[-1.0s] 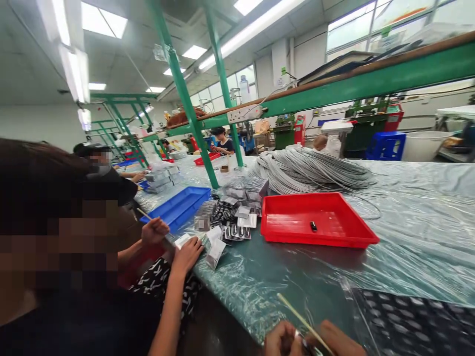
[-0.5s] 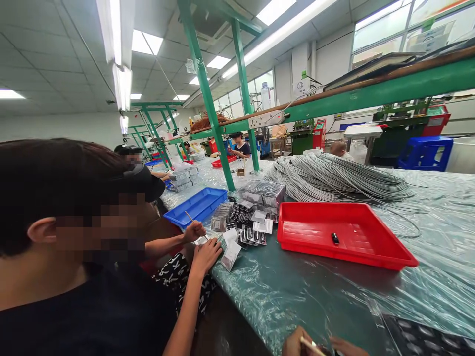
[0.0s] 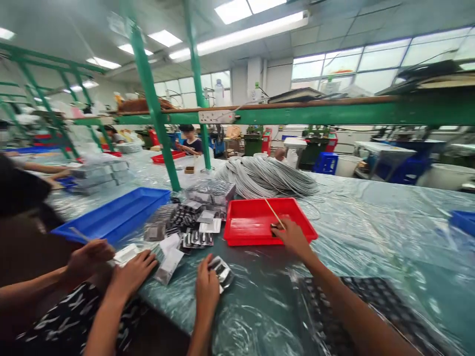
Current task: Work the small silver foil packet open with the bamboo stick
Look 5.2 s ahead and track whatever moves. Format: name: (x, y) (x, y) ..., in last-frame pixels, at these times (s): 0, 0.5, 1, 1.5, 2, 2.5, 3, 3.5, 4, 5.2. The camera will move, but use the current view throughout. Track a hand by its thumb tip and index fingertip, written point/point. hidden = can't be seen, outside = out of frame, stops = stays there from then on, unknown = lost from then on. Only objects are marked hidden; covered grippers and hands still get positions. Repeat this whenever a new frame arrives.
bamboo stick: (275, 215) (356, 300) (386, 349) (374, 319) (384, 308) (331, 301) (284, 295) (285, 301) (282, 309) (286, 321)
silver foil packet with white label: hidden hidden hidden (297, 331) (272, 312) (268, 333) (262, 346) stops
silver and black blister packet: (240, 303) (219, 276) stops
small black part: (275, 228) (253, 234) stops
right hand: (275, 232)/(276, 231) (362, 313)/(353, 304) outside/(400, 346) (402, 335)/(385, 316) (406, 334)/(395, 315) unknown

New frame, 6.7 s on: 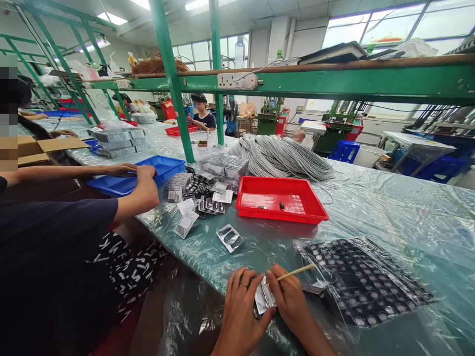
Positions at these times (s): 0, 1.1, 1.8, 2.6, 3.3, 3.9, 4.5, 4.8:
bamboo stick: (291, 274) (294, 270) (300, 278) (296, 277) (299, 277) (293, 278) (296, 274) (296, 274)
right hand: (269, 273)/(270, 288) (269, 273)/(269, 286) (278, 281)/(276, 298) (272, 275)/(269, 289) stops

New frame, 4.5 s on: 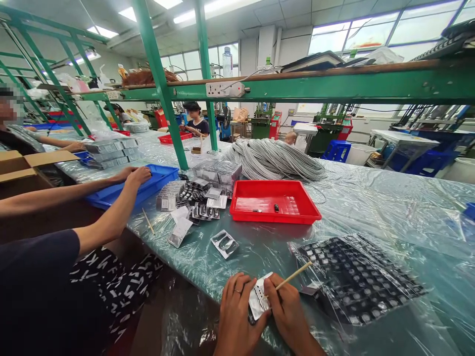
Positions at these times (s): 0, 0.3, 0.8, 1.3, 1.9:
bamboo stick: (291, 277) (291, 276) (309, 269) (294, 271) (280, 275)
left hand: (260, 306)/(256, 282) (260, 307)/(257, 281) (261, 312)/(255, 284) (265, 305)/(265, 279) (266, 306)/(267, 279)
right hand: (267, 281)/(267, 297) (267, 282)/(267, 298) (282, 268)/(278, 284) (272, 272)/(271, 287) (267, 274)/(268, 288)

